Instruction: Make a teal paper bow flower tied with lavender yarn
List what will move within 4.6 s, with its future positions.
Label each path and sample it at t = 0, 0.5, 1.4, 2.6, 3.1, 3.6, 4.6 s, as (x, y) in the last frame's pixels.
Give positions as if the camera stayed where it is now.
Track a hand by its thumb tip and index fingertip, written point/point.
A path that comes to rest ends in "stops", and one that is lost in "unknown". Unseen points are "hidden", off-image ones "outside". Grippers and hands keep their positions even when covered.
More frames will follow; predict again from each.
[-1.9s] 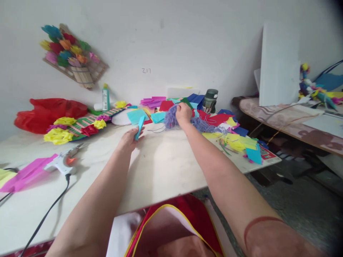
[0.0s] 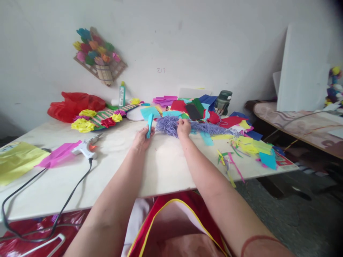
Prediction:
folded teal paper strip: (150, 126) (149, 125) (152, 124) (160, 127) (160, 127) (160, 128) (150, 124)
left hand: (150, 126)/(150, 127) (148, 126)/(149, 126) (151, 124)/(150, 128) (159, 128)/(160, 128) (159, 128)/(160, 129) (159, 129)/(160, 129) (149, 125)/(151, 123)

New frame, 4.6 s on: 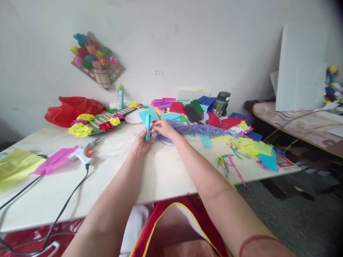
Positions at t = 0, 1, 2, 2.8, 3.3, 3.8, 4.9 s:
folded teal paper strip: (148, 127) (137, 126) (130, 126) (133, 125) (136, 125) (136, 125) (151, 127)
left hand: (148, 128)/(150, 126) (136, 128)/(136, 124) (129, 127)/(129, 126) (132, 127)/(132, 125) (135, 125)/(135, 123) (136, 125)/(135, 128) (151, 128)/(153, 128)
right hand: (154, 127)/(153, 129) (178, 126)/(175, 125) (178, 126)/(174, 123) (173, 130)/(171, 128) (175, 125)/(173, 125) (174, 120)/(174, 123) (161, 123)/(161, 125)

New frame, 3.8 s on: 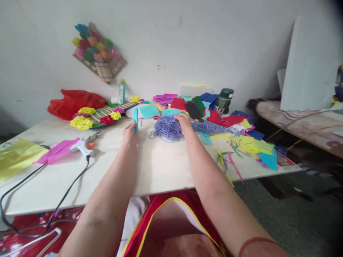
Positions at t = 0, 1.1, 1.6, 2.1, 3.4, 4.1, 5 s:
folded teal paper strip: (136, 120) (151, 122) (152, 122) hidden (142, 119) (140, 120) (145, 122)
lavender yarn bundle: (168, 128) (170, 132) (170, 131) (170, 128) (188, 124) stops
lavender yarn strand: hidden hidden hidden hidden (149, 127) (152, 126) (156, 131)
left hand: (137, 119)/(135, 123) (151, 123)/(153, 123) (151, 123)/(150, 125) unknown
right hand: (174, 115)/(175, 119) (161, 118)/(161, 120) (158, 123)/(156, 126) (169, 124)/(167, 125) (151, 131)/(150, 130) (175, 122)/(173, 118) (157, 128)/(154, 124)

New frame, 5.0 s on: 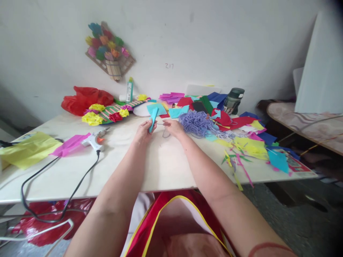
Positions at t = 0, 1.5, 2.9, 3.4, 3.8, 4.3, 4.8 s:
folded teal paper strip: (153, 120) (160, 126) (160, 131) (167, 136) (167, 138) (167, 132) (163, 124)
lavender yarn strand: (163, 129) (169, 132) (167, 131) (166, 134) (166, 135) (169, 135) (170, 133)
left hand: (153, 120)/(153, 121) (159, 127)/(161, 126) (163, 129)/(160, 132) (167, 136)/(164, 137) (168, 139)/(166, 140) (166, 133)/(164, 135) (162, 126)/(160, 128)
right hand: (165, 126)/(161, 122) (163, 126)/(164, 129) (165, 127)/(167, 128) (167, 131)/(168, 131) (167, 133)/(168, 133) (169, 129)/(171, 129) (165, 126)/(167, 126)

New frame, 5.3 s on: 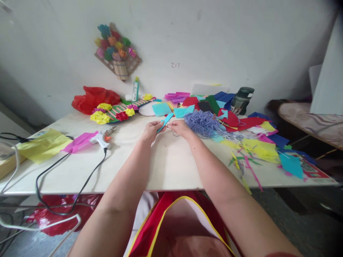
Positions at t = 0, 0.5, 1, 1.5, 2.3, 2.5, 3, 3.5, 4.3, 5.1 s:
folded teal paper strip: (165, 122) (165, 123) (165, 126) (172, 137) (164, 121) (164, 121) (166, 123) (167, 129) (168, 132) (165, 127)
lavender yarn strand: (173, 131) (167, 129) (166, 129) (171, 134) (168, 124) (167, 124) (169, 125) (172, 132) (173, 133) (170, 128)
left hand: (166, 123)/(163, 124) (166, 123)/(163, 126) (165, 127)/(162, 131) (172, 138)/(170, 139) (164, 123)/(163, 124) (163, 123)/(163, 123) (165, 124)/(163, 121) (166, 125)/(171, 126) (171, 129)/(173, 131) (168, 124)/(170, 124)
right hand: (167, 126)/(167, 128) (166, 129)/(165, 130) (167, 127)/(169, 130) (172, 132)/(174, 132) (167, 123)/(166, 125) (165, 122)/(165, 125) (167, 122)/(170, 126) (169, 129)/(172, 130) (172, 130)/(177, 130) (169, 128)/(170, 128)

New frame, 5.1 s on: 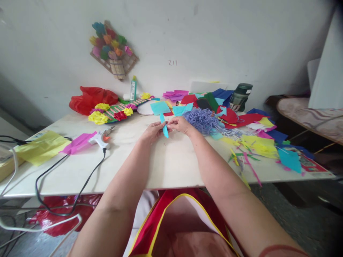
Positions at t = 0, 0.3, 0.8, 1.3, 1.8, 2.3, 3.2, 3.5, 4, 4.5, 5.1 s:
lavender yarn strand: (168, 126) (168, 127) (168, 125) (167, 125) (168, 123) (171, 124) (174, 123) (175, 124) (165, 126) stops
right hand: (168, 127)/(169, 127) (169, 127)/(169, 129) (168, 127)/(168, 130) (165, 128)/(166, 125) (171, 117)/(171, 120) (179, 105)/(179, 116) (182, 106)/(182, 115) (180, 107)/(182, 115) (168, 125)/(167, 124) (163, 129)/(165, 131) (164, 130)/(165, 131)

